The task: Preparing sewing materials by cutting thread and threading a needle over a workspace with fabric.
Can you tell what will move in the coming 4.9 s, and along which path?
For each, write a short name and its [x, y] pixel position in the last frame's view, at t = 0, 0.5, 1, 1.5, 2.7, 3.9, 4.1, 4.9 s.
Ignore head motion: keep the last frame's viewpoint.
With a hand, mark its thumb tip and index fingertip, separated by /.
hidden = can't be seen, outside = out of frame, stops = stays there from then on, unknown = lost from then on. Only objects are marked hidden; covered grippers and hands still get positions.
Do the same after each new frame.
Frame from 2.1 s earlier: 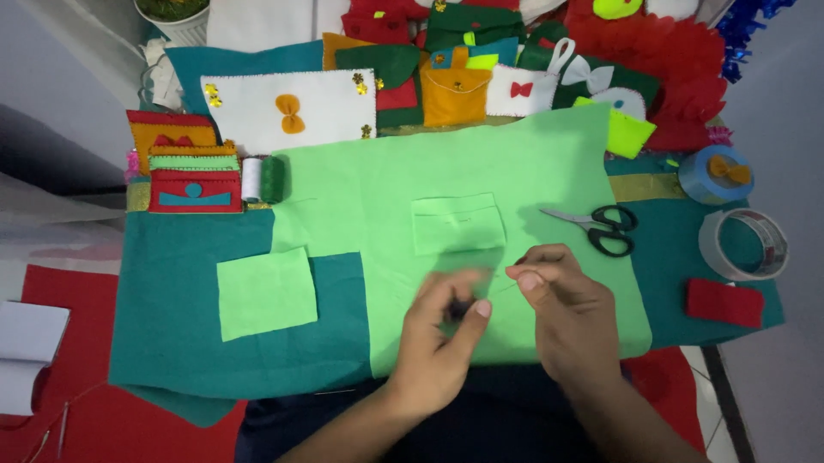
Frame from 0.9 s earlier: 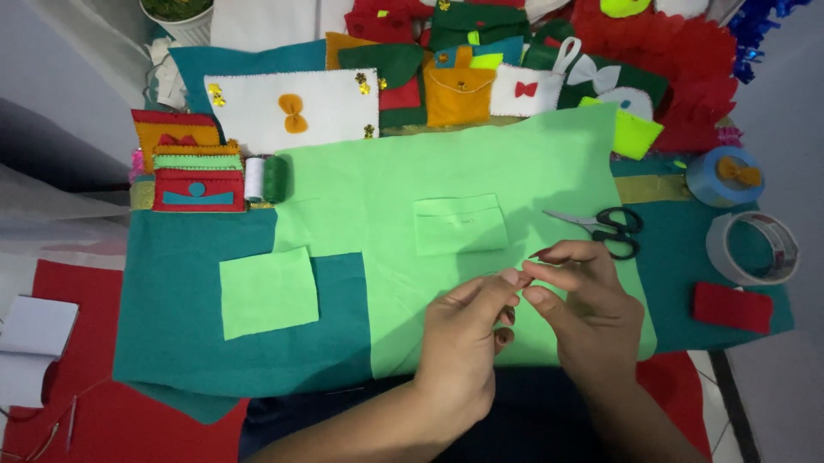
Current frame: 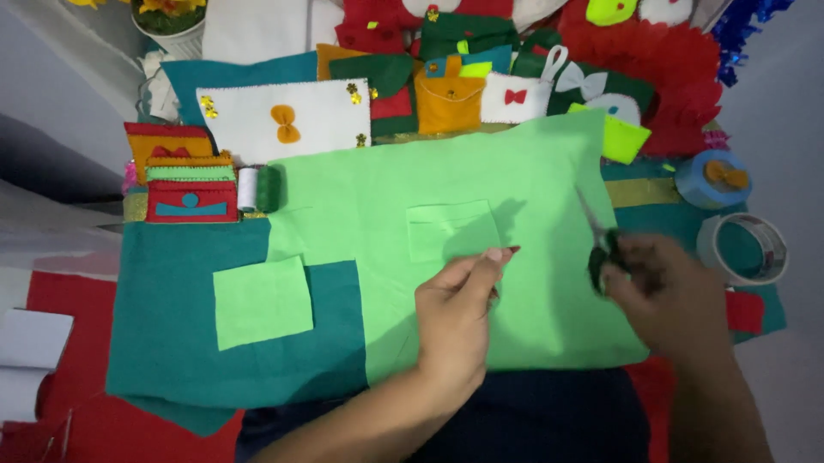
black-handled scissors: [600, 243] [557, 314] [557, 313] [594, 254] [593, 261] stops
strand of black thread: [518, 250] [538, 257] [539, 259] [538, 262] [513, 359] [507, 347] [505, 342] [517, 349]
left hand: [496, 254]/[505, 278] [518, 254]/[527, 269] [521, 258]/[533, 271] [523, 263]/[534, 264] [498, 376]/[483, 390] [489, 354]/[488, 357] [495, 353]/[488, 329] [510, 369]/[521, 339]
right hand: [607, 273]/[618, 249] [531, 350]/[556, 331] [532, 339]/[556, 334] [583, 276]/[595, 257] [525, 370]/[515, 362] [531, 351]/[510, 361] [522, 347]/[512, 362] [510, 338]/[509, 352]

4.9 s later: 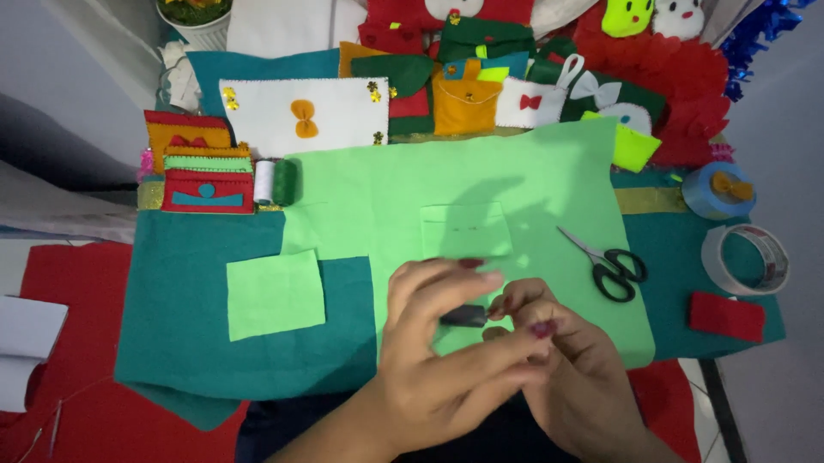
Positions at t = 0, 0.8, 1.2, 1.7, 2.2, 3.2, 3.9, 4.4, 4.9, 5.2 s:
strand of black thread: [538, 347] [465, 302] [455, 296] [486, 328] [486, 306] [513, 317] [516, 311] [521, 331] [515, 327] [514, 327]
left hand: [535, 366]/[546, 337] [452, 254]/[468, 270] [367, 213]/[404, 257] [494, 304]/[507, 306] [488, 311]/[493, 343] [497, 312]/[506, 341] [518, 327]/[523, 327] [514, 340]/[513, 346] [506, 332]/[503, 341] [504, 325]/[497, 331]
right hand: [529, 338]/[526, 351] [481, 340]/[475, 369] [495, 331]/[487, 366] [477, 345]/[475, 365] [511, 313]/[488, 298] [526, 298]/[520, 303] [539, 315]/[531, 318] [533, 323]/[523, 323] [534, 323]/[524, 320] [530, 323]/[514, 329]

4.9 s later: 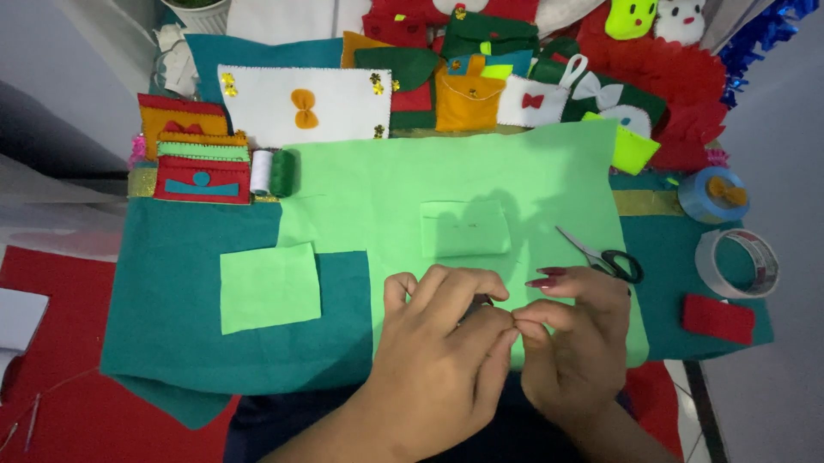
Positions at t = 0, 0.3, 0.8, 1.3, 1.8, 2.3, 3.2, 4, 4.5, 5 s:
strand of black thread: [515, 320] [514, 320] [524, 320] [520, 327] [506, 335] [504, 326] [450, 290] [480, 323] [434, 340] [510, 343]
left hand: [507, 324]/[504, 334] [506, 317]/[497, 323] [524, 325]/[517, 323] [505, 322]/[519, 316] [509, 345]/[511, 312] [497, 323]/[504, 312] [405, 247]/[413, 251] [481, 304]/[499, 299] [339, 239]/[374, 228] [421, 271]/[433, 282]
right hand: [534, 316]/[524, 313] [530, 316]/[513, 323] [529, 314]/[520, 327] [515, 320]/[496, 323] [508, 328]/[486, 321] [509, 332]/[488, 334] [493, 323]/[482, 323] [479, 336]/[472, 329] [496, 399]/[483, 409] [731, 383]/[724, 374]

